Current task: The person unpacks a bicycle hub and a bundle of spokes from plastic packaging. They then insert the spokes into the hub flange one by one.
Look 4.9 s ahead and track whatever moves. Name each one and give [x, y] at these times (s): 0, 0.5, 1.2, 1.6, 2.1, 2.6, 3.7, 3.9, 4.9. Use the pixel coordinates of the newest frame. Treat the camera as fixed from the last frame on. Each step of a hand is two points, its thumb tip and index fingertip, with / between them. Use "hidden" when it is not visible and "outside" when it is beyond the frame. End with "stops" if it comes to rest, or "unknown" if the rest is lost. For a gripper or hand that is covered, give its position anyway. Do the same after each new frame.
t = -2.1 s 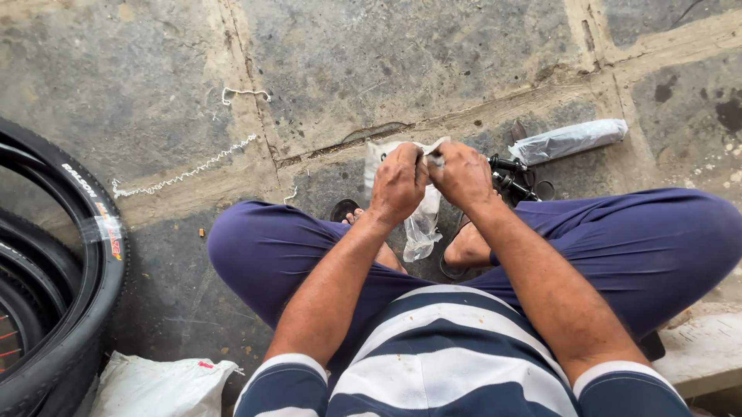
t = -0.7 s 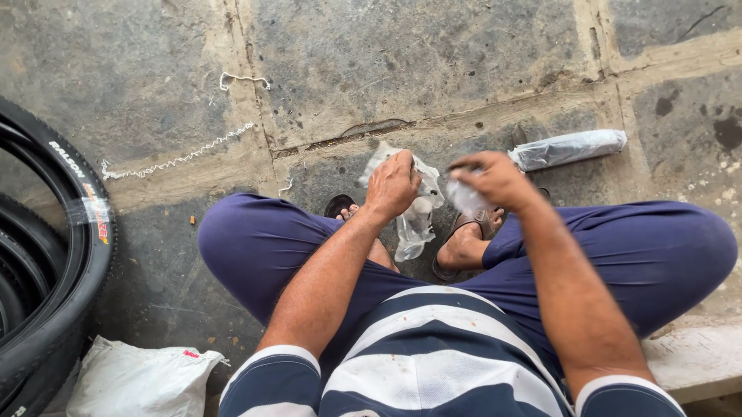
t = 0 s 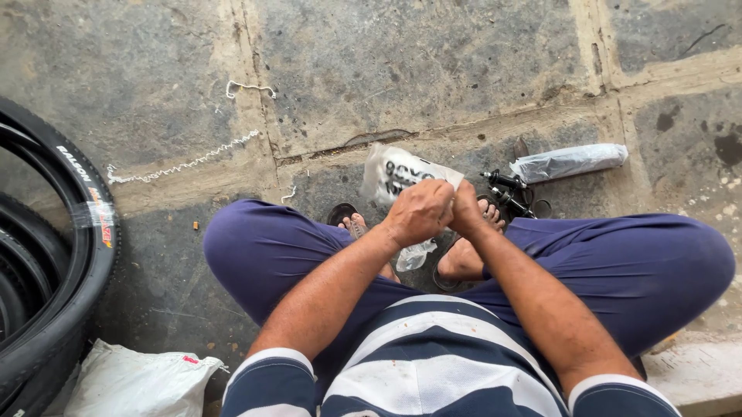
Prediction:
HERO printed plastic bag: [406, 176] [432, 167] [406, 174] [358, 168] [371, 162] [380, 152] [399, 229] [406, 213] [408, 234]
black bicycle hub: hidden hidden hidden [433, 186] [445, 190] [459, 186] stops
black bicycle hub: hidden hidden hidden [429, 173] [447, 173] [469, 171] [426, 184] [450, 189] [427, 171]
clear plastic wrapper: hidden [436, 209] [431, 218] [439, 216] [451, 221] [478, 211] [439, 214] [451, 219] [491, 137]
bubble wrap piece: hidden hidden hidden hidden [444, 172] [465, 170] [424, 182] hidden hidden
left hand: [452, 203]/[445, 199] [397, 130]/[403, 137] [366, 138]/[375, 147] [314, 142]/[319, 152] [326, 137]/[335, 150] [337, 129]/[347, 142] [404, 165]/[406, 163] [401, 167]/[402, 168] [413, 156]/[411, 136]
right hand: [431, 181]/[428, 175] [448, 166]/[438, 158] [433, 171]/[425, 171] [434, 180]/[429, 177] [459, 175]/[465, 182] [476, 159]/[483, 175] [436, 161]/[445, 178] [432, 169]/[442, 182] [550, 101]/[509, 100]

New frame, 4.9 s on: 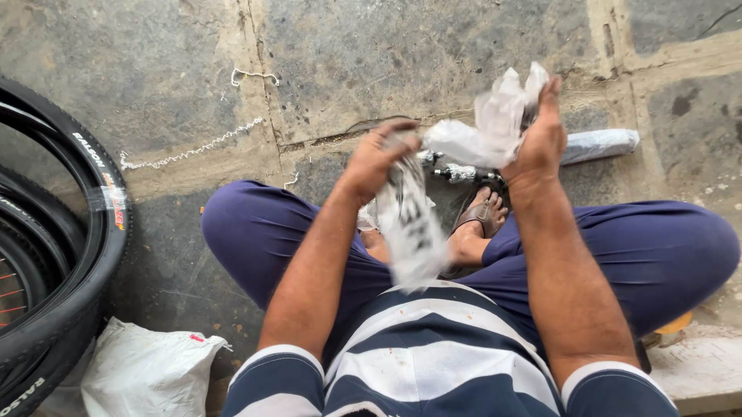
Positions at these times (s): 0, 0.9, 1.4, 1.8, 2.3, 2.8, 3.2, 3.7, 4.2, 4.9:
HERO printed plastic bag: [408, 220] [413, 155] [441, 160] [415, 151] [416, 156] [402, 159] [415, 174] [348, 160] [353, 170] [353, 170]
black bicycle hub: [459, 173] [459, 173] [459, 173] [459, 173] [459, 173] [459, 173] [459, 173] [459, 173] [456, 182] [436, 153]
clear plastic wrapper: [493, 122] [529, 172] [472, 189] [461, 182] [429, 181] hidden hidden hidden hidden hidden
left hand: [413, 141]/[412, 122] [356, 99]/[375, 100] [409, 127]/[382, 104] [397, 158]/[405, 146] [411, 193]/[422, 163] [417, 207]/[439, 166] [407, 202]/[423, 158] [375, 184]/[384, 161] [415, 203]/[408, 177] [445, 179]/[437, 149]
right hand: [553, 82]/[512, 83] [526, 167]/[525, 164] [482, 196]/[456, 170] [471, 188]/[468, 157] [443, 177]/[435, 169] [435, 198]/[431, 181] [437, 210]/[437, 179] [437, 160]/[437, 146] [463, 185]/[459, 174] [462, 155]/[470, 141]

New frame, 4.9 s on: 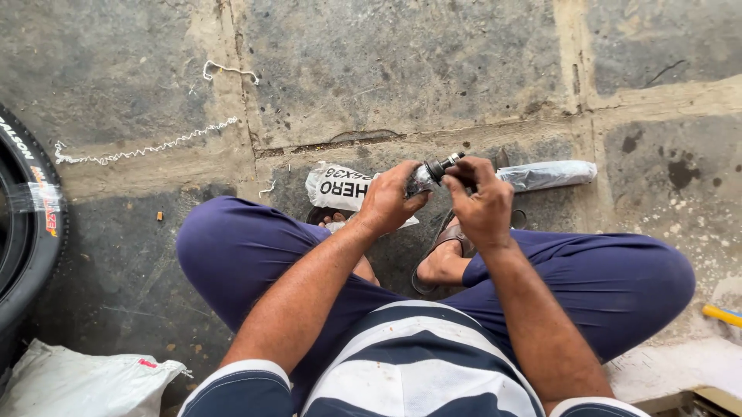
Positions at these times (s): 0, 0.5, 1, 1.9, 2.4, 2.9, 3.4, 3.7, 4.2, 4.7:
black bicycle hub: [429, 175] [441, 177] [441, 176] [452, 191] [480, 182] [475, 185] [456, 195] [447, 205] stops
black bicycle hub: [407, 175] [407, 175] [407, 175] [407, 175] [407, 175] [407, 175] [407, 175] [407, 175] [414, 163] [446, 174]
bubble wrap piece: [405, 174] [405, 174] [405, 174] [405, 174] [405, 174] [405, 174] [405, 174] [405, 174] [413, 161] [448, 173]
left hand: [428, 196]/[421, 167] [435, 198]/[433, 165] [430, 167]/[441, 162] [438, 191]/[436, 185] [423, 211]/[432, 208] [391, 163]/[386, 155] [390, 182]/[388, 185] [404, 182]/[387, 190] [401, 175]/[396, 165] [439, 198]/[432, 162]
right hand: [448, 176]/[458, 164] [464, 172]/[474, 169] [540, 180]/[534, 172] [463, 156]/[457, 173] [517, 150]/[509, 159] [469, 144]/[474, 156] [454, 179]/[459, 193] [430, 175]/[437, 169] [426, 172]/[428, 150] [482, 153]/[465, 149]

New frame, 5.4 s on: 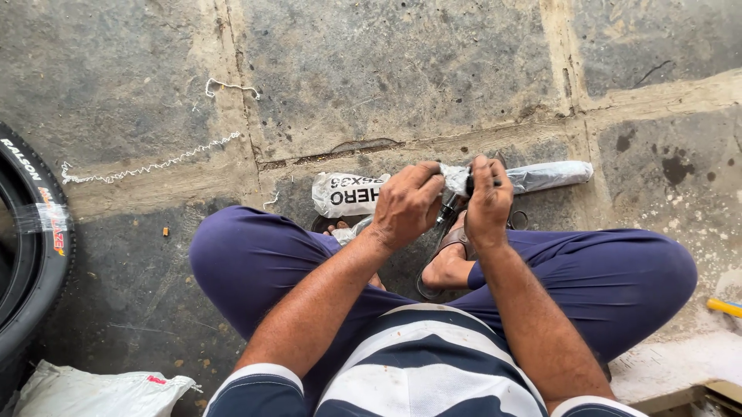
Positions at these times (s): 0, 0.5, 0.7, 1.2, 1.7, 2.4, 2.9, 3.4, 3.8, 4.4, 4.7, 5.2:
HERO printed plastic bag: [348, 193] [348, 193] [348, 193] [348, 193] [348, 193] [348, 193] [331, 197] [389, 180] [399, 183] [415, 192] [385, 170] [426, 164]
black bicycle hub: [456, 178] [460, 180] [467, 173] [470, 180] [439, 201] [438, 184] stops
bubble wrap piece: [454, 177] [459, 180] [465, 176] [424, 140] [396, 183] [419, 190] [435, 195] [406, 188] hidden hidden hidden hidden
left hand: [439, 190]/[439, 182] [436, 203]/[443, 188] [435, 202]/[438, 199] [397, 169]/[396, 153] [391, 180]/[381, 172] [344, 156]/[377, 148] [389, 187]/[381, 189] [401, 210]/[391, 163] [398, 230]/[394, 183] [413, 243]/[427, 205] [377, 198]/[367, 163] [383, 203]/[380, 183]
right hand: [483, 159]/[475, 173] [486, 151]/[482, 162] [493, 150]/[488, 160] [486, 144]/[482, 163] [440, 177]/[453, 198] [386, 167]/[376, 157] [431, 168]/[430, 172] [405, 198]/[404, 169] [402, 205]/[401, 201] [415, 236]/[400, 218] [410, 219]/[406, 202] [460, 168]/[455, 152]

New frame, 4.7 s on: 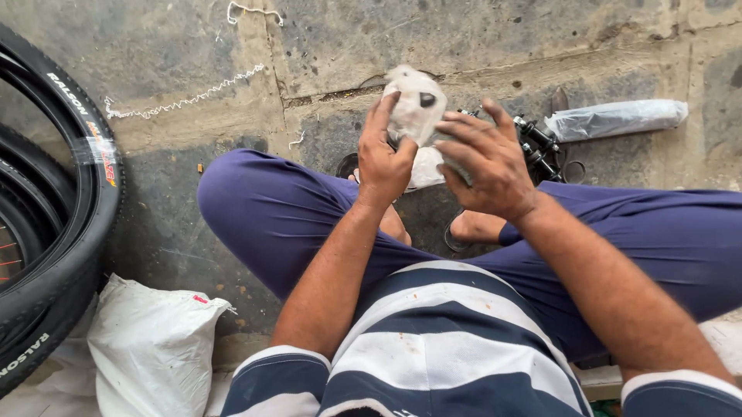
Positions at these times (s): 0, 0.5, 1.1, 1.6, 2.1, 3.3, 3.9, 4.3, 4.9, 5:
HERO printed plastic bag: [414, 107] [465, 97] [491, 63] [424, 153] [388, 176] [432, 178] [439, 174] [392, 131] [352, 111] [350, 107]
small clear packet of parts: [424, 169] [424, 169] [423, 126] [374, 115] [326, 143] [397, 149] [392, 162] [390, 154] [334, 97] [334, 92]
left hand: [408, 139]/[399, 98] [416, 145]/[415, 123] [405, 140]/[402, 128] [390, 149]/[389, 133] [381, 161]/[380, 155] [417, 193]/[416, 191] [448, 193]/[442, 189] [372, 113]/[367, 104] [384, 158]/[367, 131] [388, 159]/[371, 133]
right hand: [443, 164]/[439, 145] [511, 105]/[507, 85] [504, 97]/[516, 68] [435, 147]/[440, 135] [413, 180]/[406, 146] [417, 178]/[417, 150] [430, 146]/[430, 136] [437, 153]/[444, 128] [559, 131]/[564, 108] [561, 133]/[566, 122]

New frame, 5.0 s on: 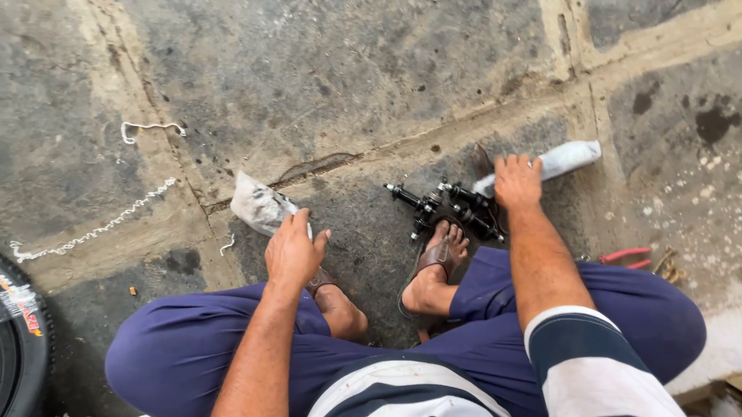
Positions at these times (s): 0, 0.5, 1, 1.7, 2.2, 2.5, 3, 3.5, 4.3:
bundle of black spokes in plastic sleeve: [540, 164] [487, 139] [384, 255] [376, 278] [365, 247] [420, 189] [382, 236] [377, 226] [383, 218]
left hand: [328, 233]/[306, 209] [381, 211]/[361, 177] [370, 178]/[385, 176] [361, 198]/[379, 199] [356, 186]/[365, 197] [403, 235]/[408, 233] [340, 208]/[337, 198] [392, 221]/[353, 184] [414, 216]/[396, 195]
right hand: [495, 166]/[497, 154] [450, 134]/[456, 112] [371, 218]/[365, 192] [351, 232]/[342, 206] [337, 194]/[340, 185] [378, 153]/[388, 157] [348, 203]/[364, 195] [352, 216]/[358, 206] [363, 231]/[357, 218]

